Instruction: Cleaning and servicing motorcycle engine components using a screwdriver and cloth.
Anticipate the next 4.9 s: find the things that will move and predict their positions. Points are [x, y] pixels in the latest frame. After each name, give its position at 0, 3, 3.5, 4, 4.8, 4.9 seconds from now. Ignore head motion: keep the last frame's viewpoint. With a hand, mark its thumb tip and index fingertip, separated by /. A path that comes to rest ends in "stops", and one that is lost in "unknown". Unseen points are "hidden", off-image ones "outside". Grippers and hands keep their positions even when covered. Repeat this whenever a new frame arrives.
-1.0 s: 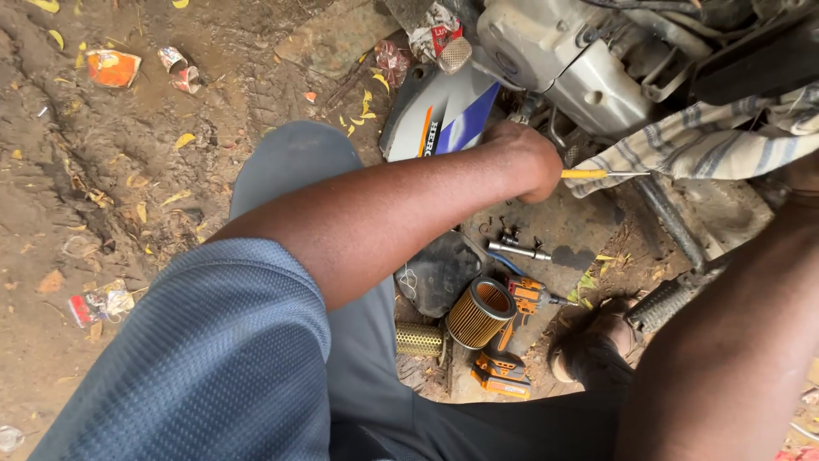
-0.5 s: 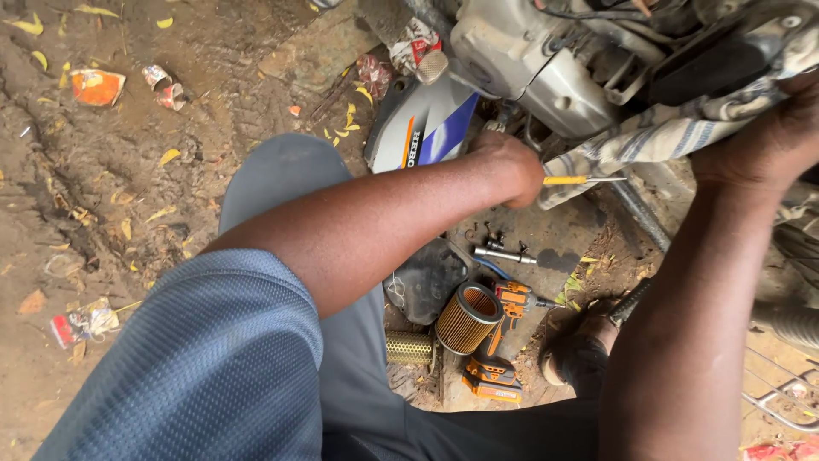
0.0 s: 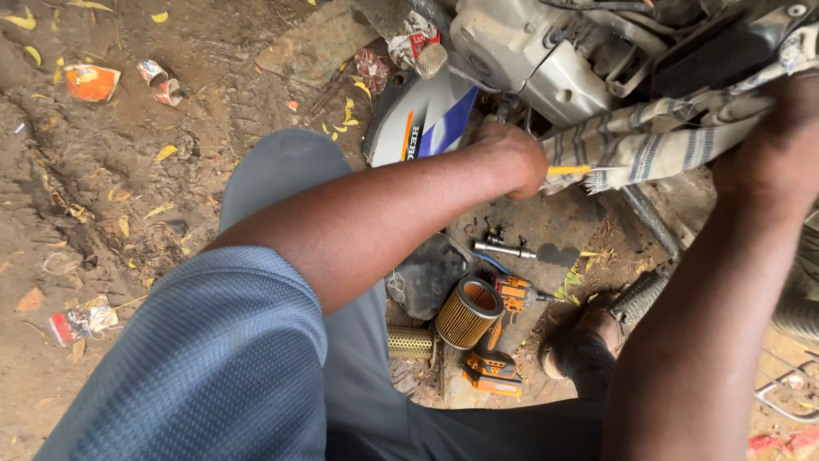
white cloth with grey stripes: [665, 141] [659, 160] [662, 156] [647, 135] [631, 149] [631, 157]

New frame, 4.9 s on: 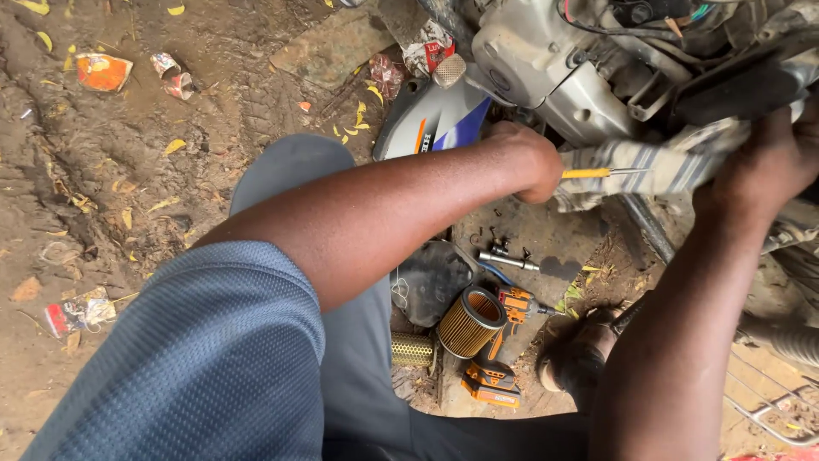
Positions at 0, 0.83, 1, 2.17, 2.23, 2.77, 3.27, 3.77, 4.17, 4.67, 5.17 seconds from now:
screwdriver with green handle and yellow shaft: [571, 174] [570, 178] [568, 171] [621, 181] [622, 175] [623, 185] [608, 190] [647, 195] [657, 216] [631, 226] [592, 261]
white cloth with grey stripes: [653, 163] [667, 166] [658, 161] [635, 189] [629, 199] [639, 216] [624, 221] [666, 233] [675, 256] [640, 268] [606, 307]
left hand: [515, 183]/[518, 171] [517, 191]/[522, 179] [521, 186]/[516, 175] [640, 215]/[610, 186] [631, 206]/[606, 195] [619, 214]/[595, 211] [608, 219]/[578, 214] [656, 231]/[633, 239] [665, 254]/[644, 263] [631, 261]/[611, 266] [601, 297]/[581, 299]
right hand: [770, 94]/[763, 85] [800, 115]/[765, 91] [769, 98]/[750, 81] [711, 163]/[683, 137] [675, 171]/[655, 169] outside outside [481, 397]/[524, 372] [445, 401]/[492, 378] outside outside

